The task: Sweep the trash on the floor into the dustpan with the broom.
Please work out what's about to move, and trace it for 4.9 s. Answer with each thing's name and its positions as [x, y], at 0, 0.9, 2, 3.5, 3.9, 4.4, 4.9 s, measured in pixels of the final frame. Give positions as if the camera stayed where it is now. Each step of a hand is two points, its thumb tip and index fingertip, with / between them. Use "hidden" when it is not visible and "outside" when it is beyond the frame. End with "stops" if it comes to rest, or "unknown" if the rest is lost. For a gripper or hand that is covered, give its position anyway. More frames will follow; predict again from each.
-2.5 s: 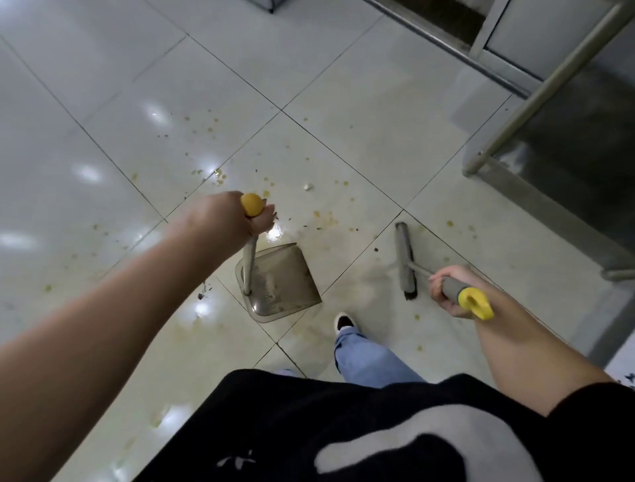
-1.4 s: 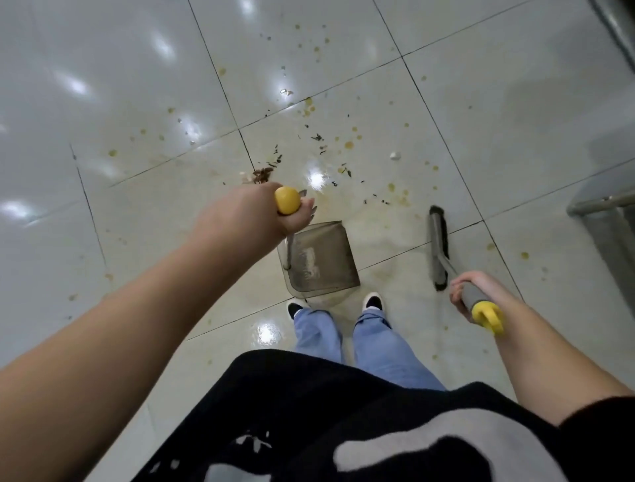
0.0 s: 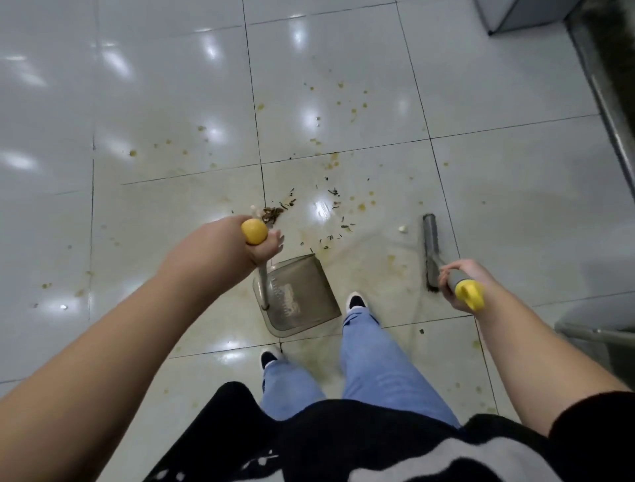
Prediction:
gray dustpan with long yellow-tipped handle: [296, 294] [276, 279] [337, 116] [294, 89] [309, 71] [319, 131] [279, 303]
gray broom with yellow-tipped handle: [436, 259] [304, 221] [381, 97] [303, 94] [310, 54] [316, 121] [291, 197]
pile of brown and white scraps: [272, 213] [271, 220] [271, 179] [271, 179] [271, 179] [271, 179] [273, 218]
left hand: [279, 229]/[251, 250] [214, 245]/[198, 271] [300, 84]/[280, 116] [258, 57]/[247, 99] [271, 40]/[261, 86] [274, 101]/[266, 138] [189, 266]/[194, 311]
right hand: [442, 270]/[445, 269] [328, 235]/[337, 234] [390, 120]/[391, 111] [328, 117]/[328, 112] [345, 53]/[345, 42] [349, 137]/[350, 125] [320, 194]/[320, 188]

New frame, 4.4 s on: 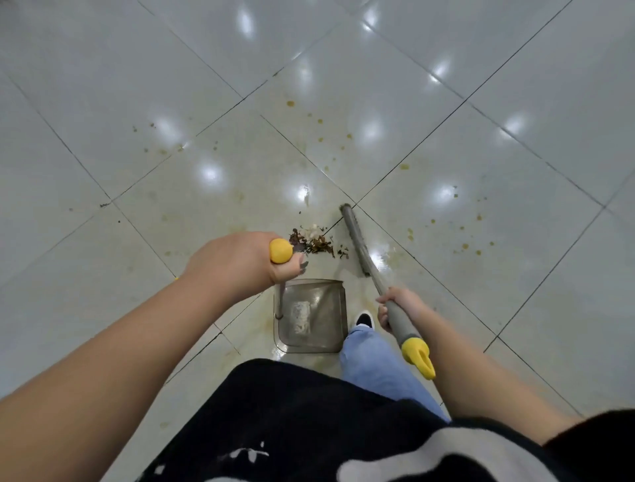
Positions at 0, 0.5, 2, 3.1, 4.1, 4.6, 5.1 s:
gray dustpan with long yellow-tipped handle: [310, 314] [60, 440] outside outside outside outside outside
gray broom with yellow-tipped handle: [369, 262] [248, 316] outside outside outside outside [5, 161]
pile of brown and white scraps: [316, 244] [278, 269] hidden hidden [304, 226] stops
left hand: [304, 252]/[275, 261] [34, 343]/[6, 373] outside outside outside outside outside
right hand: [377, 306]/[385, 303] [271, 340]/[267, 344] outside outside outside outside [27, 168]/[22, 163]

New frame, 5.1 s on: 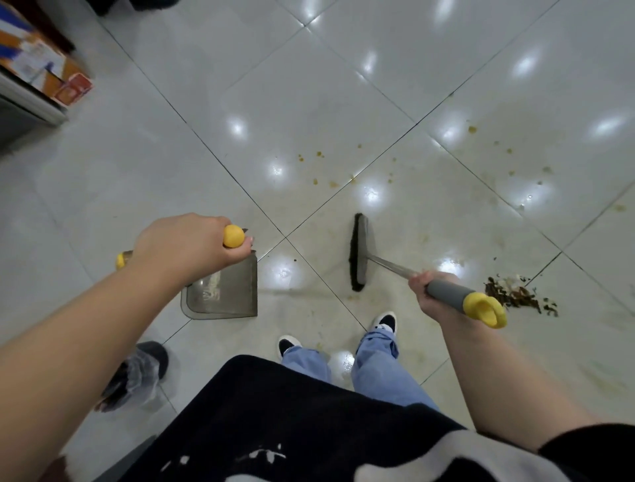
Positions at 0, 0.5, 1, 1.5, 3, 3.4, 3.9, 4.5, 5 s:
gray dustpan with long yellow-tipped handle: [222, 288] [207, 295] [234, 284] [312, 260] [446, 154] [478, 99] outside outside outside
gray broom with yellow-tipped handle: [382, 261] [405, 255] [375, 260] [539, 280] [497, 214] [570, 255] [600, 313] outside outside
pile of brown and white scraps: [516, 296] [516, 296] [516, 296] [516, 296] [516, 296] [516, 296] [516, 296] [585, 275] outside
left hand: [249, 233]/[214, 244] [245, 233]/[208, 246] [248, 226]/[211, 237] [354, 207]/[322, 208] [545, 101]/[512, 102] [603, 19]/[561, 22] outside outside outside
right hand: [418, 274]/[424, 272] [435, 279]/[436, 283] [404, 271]/[408, 271] [541, 314]/[545, 317] [512, 245]/[512, 244] [572, 310]/[572, 308] [589, 320]/[592, 314] outside outside

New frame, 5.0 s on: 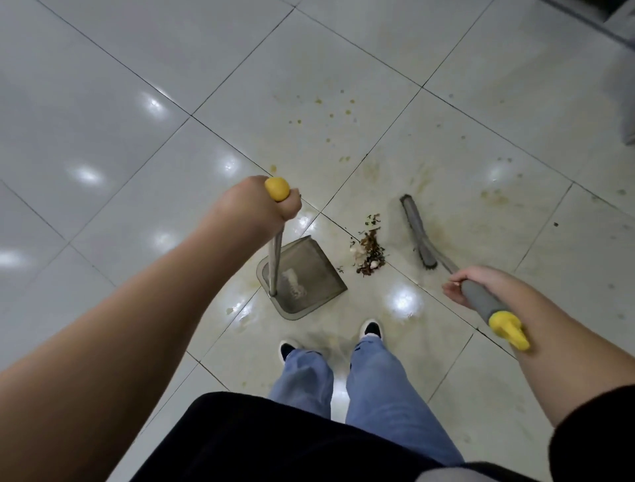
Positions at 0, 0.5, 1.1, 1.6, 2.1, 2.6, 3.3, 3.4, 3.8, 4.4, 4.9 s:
gray dustpan with long yellow-tipped handle: [301, 277] [335, 270] [324, 296] [309, 313] [315, 336] [256, 433] outside [115, 455] [144, 431] [155, 468] [250, 381]
gray broom with yellow-tipped handle: [433, 248] [414, 261] [335, 294] [385, 276] [348, 311] [336, 343] [275, 388] [275, 384] [296, 390] [334, 356] [365, 260]
pile of brown and white scraps: [369, 251] [369, 251] [332, 281] [322, 297] [317, 312] [257, 418] outside [92, 456] [123, 446] [148, 465] [241, 378]
left hand: [296, 189]/[276, 207] [330, 195]/[309, 213] [314, 222]/[290, 245] [293, 235]/[270, 261] [275, 273]/[261, 299] [180, 368]/[164, 407] outside outside outside outside outside/[187, 462]
right hand: [449, 284]/[450, 290] [407, 305]/[402, 287] [345, 347]/[340, 315] [412, 309]/[396, 297] [357, 354]/[356, 349] [386, 360]/[381, 356] [329, 393]/[325, 399] [327, 397]/[315, 380] [335, 394]/[331, 397] [372, 373]/[376, 381] [396, 260]/[398, 258]

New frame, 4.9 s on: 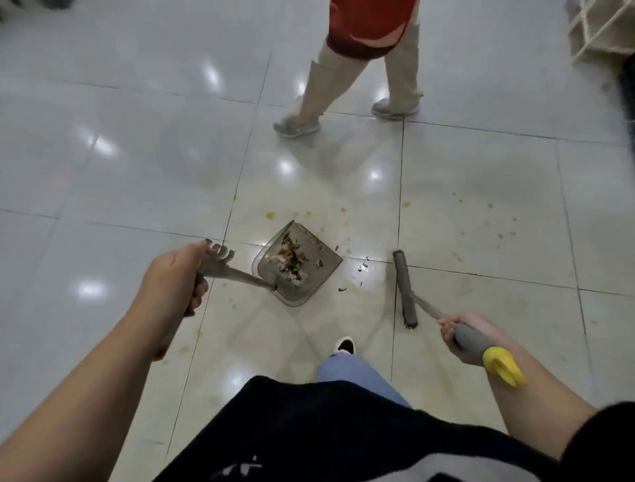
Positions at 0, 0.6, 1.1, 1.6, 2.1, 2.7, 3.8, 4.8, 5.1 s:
gray dustpan with long yellow-tipped handle: [296, 264] [359, 412] outside [506, 373] [513, 417] [465, 383] [515, 425] [515, 435] [528, 456]
gray broom with yellow-tipped handle: [420, 302] [454, 345] [483, 331] [474, 239] [460, 310] [397, 255] [442, 297] [463, 317] [450, 286]
pile of brown and white scraps: [291, 258] [326, 361] [395, 415] [423, 362] [406, 384] stops
left hand: [200, 250]/[223, 260] [273, 434]/[287, 445] outside [459, 430]/[454, 440] [469, 454]/[468, 463] [436, 464]/[422, 472] [484, 429]/[476, 442] [469, 440]/[476, 467] outside
right hand: [442, 328]/[447, 326] [481, 367]/[488, 368] [508, 346]/[517, 350] [482, 238]/[488, 236] [481, 313]/[488, 309] [422, 271]/[424, 272] [494, 290]/[487, 292] [526, 300]/[521, 293] [477, 288]/[482, 287]

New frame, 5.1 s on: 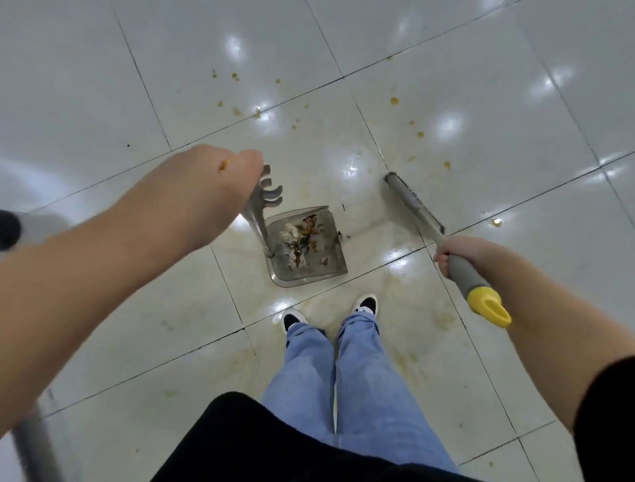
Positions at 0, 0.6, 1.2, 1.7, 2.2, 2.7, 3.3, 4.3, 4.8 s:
gray dustpan with long yellow-tipped handle: [305, 246] [285, 264] [283, 287] [268, 300] [261, 338] [272, 251] [255, 358] outside outside
gray broom with yellow-tipped handle: [429, 227] [353, 269] [381, 251] [351, 271] [381, 241] [407, 207] [369, 231] [53, 45] outside
pile of brown and white scraps: [302, 238] [302, 238] [302, 238] [302, 238] [276, 287] [254, 213] [262, 294] outside outside
left hand: [249, 162]/[232, 197] [244, 168]/[231, 205] [249, 192]/[238, 235] [183, 226]/[184, 260] [62, 296]/[89, 318] [189, 418]/[217, 404] [178, 466]/[204, 454] outside outside
right hand: [441, 260]/[446, 253] [390, 305]/[397, 293] [388, 293]/[387, 291] [420, 307]/[402, 291] [428, 281]/[407, 264] [473, 230]/[455, 217] [448, 250]/[420, 225] [153, 49]/[122, 39] outside

